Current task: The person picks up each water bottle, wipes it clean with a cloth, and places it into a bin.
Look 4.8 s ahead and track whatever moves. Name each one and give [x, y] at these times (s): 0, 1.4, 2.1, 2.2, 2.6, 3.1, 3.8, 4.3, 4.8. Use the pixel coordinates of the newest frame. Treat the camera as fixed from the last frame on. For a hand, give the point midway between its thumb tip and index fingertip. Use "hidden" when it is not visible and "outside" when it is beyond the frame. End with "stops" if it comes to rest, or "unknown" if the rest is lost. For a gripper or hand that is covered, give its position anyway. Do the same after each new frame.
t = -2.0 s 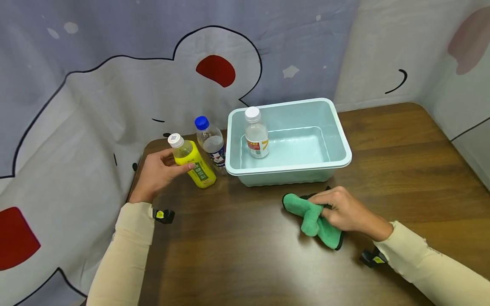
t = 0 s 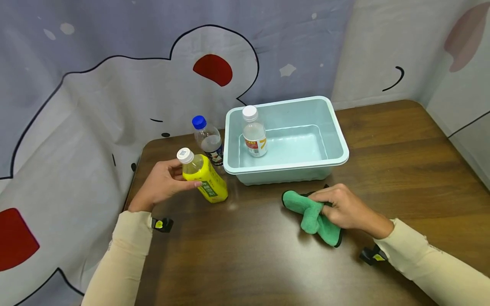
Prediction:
yellow-labeled bottle with white cap: [204, 178] [219, 188] [230, 193] [232, 194] [236, 197] [245, 201] [263, 202] [271, 199] [270, 198]
green cloth with black trim: [313, 217] [315, 216] [316, 216] [316, 216] [316, 216] [314, 213] [308, 208] [299, 196] [294, 199]
left hand: [197, 174] [211, 184] [222, 186] [224, 187] [229, 190] [239, 195] [259, 196] [270, 195] [270, 194]
right hand: [312, 204] [313, 202] [315, 203] [315, 203] [315, 203] [314, 201] [308, 194] [298, 184] [289, 184]

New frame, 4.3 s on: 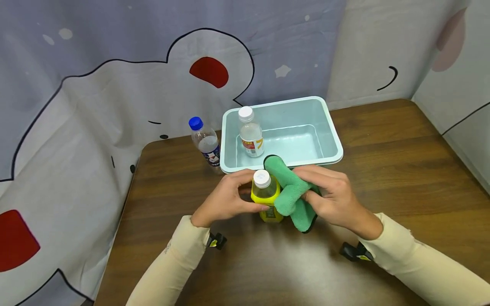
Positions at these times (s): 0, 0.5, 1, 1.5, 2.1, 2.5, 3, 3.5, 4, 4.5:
green cloth with black trim: [293, 194] [288, 197] [293, 202] [298, 226] [302, 205] [297, 199] [300, 205] [303, 226] [305, 204] [301, 198]
left hand: [266, 194] [266, 193] [267, 194] [267, 194] [263, 191] [273, 196] [273, 196] [274, 195] [269, 187] [280, 191]
right hand: [292, 182] [283, 183] [292, 191] [296, 207] [296, 191] [294, 186] [301, 190] [297, 203] [301, 191] [299, 185]

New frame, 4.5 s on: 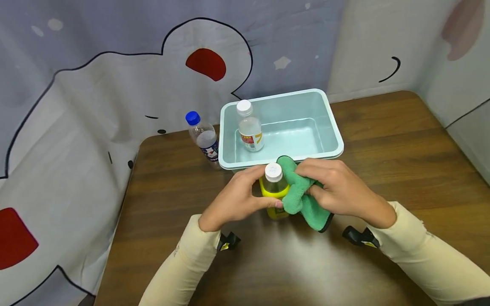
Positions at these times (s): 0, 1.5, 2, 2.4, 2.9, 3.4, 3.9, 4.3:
yellow-labeled bottle with white cap: [275, 191] [274, 193] [273, 192] [274, 194] [266, 181] [265, 170] [267, 158] [272, 145]
green cloth with black trim: [301, 194] [300, 190] [300, 217] [306, 222] stops
left hand: [279, 187] [274, 187] [273, 187] [273, 189] [262, 178] [263, 165] [265, 150] [270, 138]
right hand: [298, 181] [296, 177] [298, 197] [303, 204] [304, 203] [301, 204] stops

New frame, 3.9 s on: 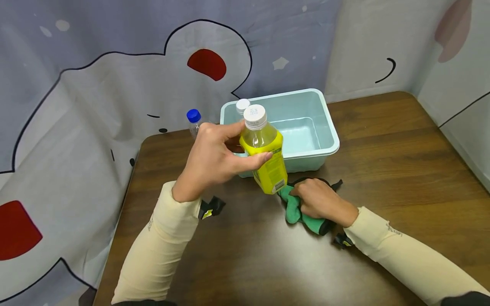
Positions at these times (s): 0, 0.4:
yellow-labeled bottle with white cap: [264, 152] [269, 140]
left hand: [262, 145] [267, 133]

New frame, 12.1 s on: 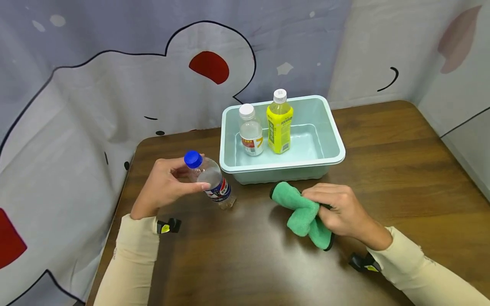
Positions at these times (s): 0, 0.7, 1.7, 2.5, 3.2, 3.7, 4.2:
green cloth with black trim: [305, 214] [307, 209] [320, 194] [318, 191] [319, 200] [315, 226] [314, 235]
clear Pepsi bottle with blue cap: [211, 181] [247, 190] [289, 185] [291, 185] [295, 187] stops
left hand: [206, 172] [243, 186] [288, 185] [292, 183] [296, 183] stops
right hand: [306, 198] [307, 194] [323, 180] [318, 179] [321, 187] [319, 210] [317, 218]

